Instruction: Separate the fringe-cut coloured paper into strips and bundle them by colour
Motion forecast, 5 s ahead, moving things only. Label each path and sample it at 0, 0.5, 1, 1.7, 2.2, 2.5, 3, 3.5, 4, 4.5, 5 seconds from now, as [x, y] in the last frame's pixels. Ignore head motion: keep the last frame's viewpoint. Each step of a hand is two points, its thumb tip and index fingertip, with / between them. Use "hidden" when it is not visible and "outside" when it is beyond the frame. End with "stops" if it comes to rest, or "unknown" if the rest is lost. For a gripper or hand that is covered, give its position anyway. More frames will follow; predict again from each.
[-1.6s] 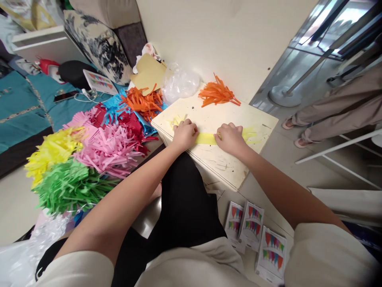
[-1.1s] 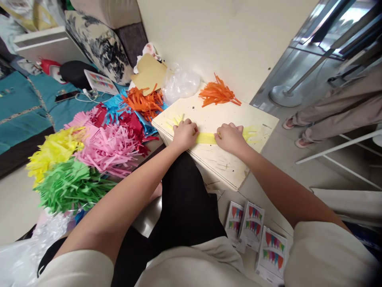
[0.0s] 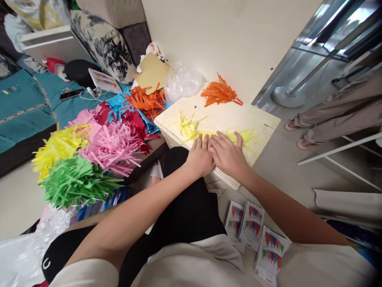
left hand: [215, 154]/[210, 138] [210, 149]/[204, 134] [192, 142]/[188, 130] [183, 134]/[188, 133] [189, 137]/[189, 136] [191, 140]/[190, 138] [176, 133]/[175, 135] [161, 136]/[165, 133] [179, 138]/[182, 133] [191, 130]/[200, 121] [182, 127]/[174, 128]

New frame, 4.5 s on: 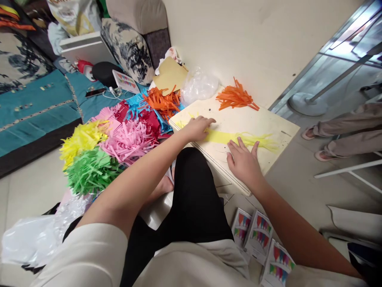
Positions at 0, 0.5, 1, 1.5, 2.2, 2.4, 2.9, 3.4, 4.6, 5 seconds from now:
left hand: [204, 133]/[213, 124] [195, 130]/[187, 130] [171, 120]/[173, 118] [214, 145]/[215, 143] [210, 142]/[212, 141] [211, 140]/[212, 141] [210, 142]/[213, 143] [211, 143]/[211, 147] [208, 138]/[208, 140] [208, 138]/[207, 139]
right hand: [230, 153]/[224, 144] [229, 153]/[224, 144] [229, 153]/[224, 144] [228, 153]/[221, 145] [251, 148]/[248, 136] [228, 148]/[224, 139] [226, 145]/[222, 147] [227, 146]/[222, 148] [230, 141]/[230, 148] [230, 140]/[231, 148]

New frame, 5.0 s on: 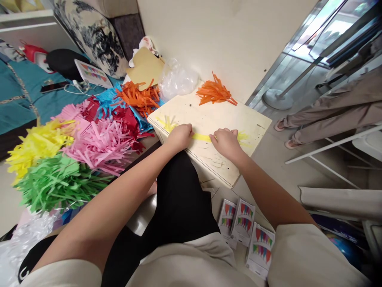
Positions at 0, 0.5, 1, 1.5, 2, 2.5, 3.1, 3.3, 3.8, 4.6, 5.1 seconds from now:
left hand: [190, 133]/[190, 135] [190, 133]/[190, 134] [192, 132]/[194, 131] [208, 156]/[203, 140] [210, 155]/[203, 139] [206, 153]/[202, 139] [194, 142]/[197, 143] [197, 137]/[198, 142] [197, 136]/[198, 137] [192, 134]/[192, 138] [191, 132]/[190, 135]
right hand: [212, 134]/[213, 143] [212, 134]/[213, 142] [212, 134]/[213, 141] [212, 134]/[213, 140] [213, 134]/[213, 139] [211, 148]/[203, 139] [212, 144]/[206, 142] [212, 141]/[207, 144] [211, 138]/[205, 139] [209, 137]/[208, 142] [209, 133]/[212, 140]

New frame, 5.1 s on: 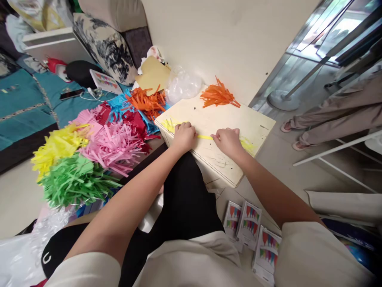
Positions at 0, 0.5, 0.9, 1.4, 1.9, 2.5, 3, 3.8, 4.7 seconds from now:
left hand: [195, 133]/[195, 136] [195, 135]/[195, 137] [195, 134]/[195, 137] [194, 135]/[195, 134] [191, 135]/[196, 137] [213, 152]/[208, 138] [211, 150]/[206, 135] [198, 138]/[198, 140] [198, 134]/[199, 135]
right hand: [213, 134]/[216, 141] [213, 135]/[215, 140] [213, 134]/[215, 140] [213, 135]/[216, 139] [214, 134]/[215, 137] [214, 135]/[214, 137] [210, 142]/[204, 135] [215, 139]/[211, 137] [207, 132]/[204, 136]

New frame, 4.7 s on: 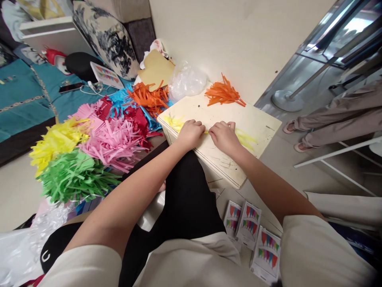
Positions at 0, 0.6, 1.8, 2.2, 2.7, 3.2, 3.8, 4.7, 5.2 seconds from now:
left hand: [201, 133]/[202, 135] [202, 131]/[202, 134] [200, 130]/[198, 130] [199, 132]/[197, 127] [196, 132]/[194, 127] [196, 131]/[194, 128] [193, 133]/[196, 131] [194, 133]/[198, 132] [197, 140]/[203, 136]
right hand: [211, 132]/[208, 136] [210, 132]/[207, 136] [213, 133]/[212, 136] [214, 133]/[215, 135] [218, 135]/[221, 135] [217, 135]/[222, 135] [217, 135]/[222, 135] [218, 135]/[220, 135] [219, 141]/[213, 139]

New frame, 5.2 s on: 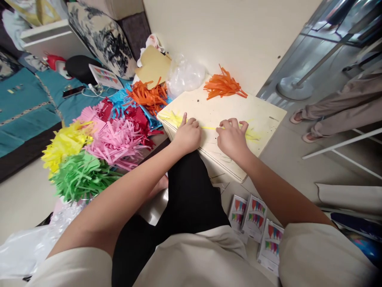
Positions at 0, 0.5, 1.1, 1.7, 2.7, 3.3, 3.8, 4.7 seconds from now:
yellow fringed paper strip: [209, 128] [212, 130] [209, 130] [217, 147] [106, 186] [115, 175] [113, 174] [111, 171]
left hand: [197, 136]/[203, 131] [210, 138]/[207, 127] [201, 134]/[202, 135] [211, 150]/[210, 152] [57, 186]/[99, 171] [94, 164]/[103, 158] [95, 157]/[99, 159] [103, 162]/[110, 156]
right hand: [220, 135]/[214, 134] [218, 139]/[214, 129] [215, 136]/[211, 134] [214, 154]/[216, 154] [76, 174]/[103, 164] [96, 168]/[106, 156] [95, 169]/[106, 154] [101, 166]/[106, 154]

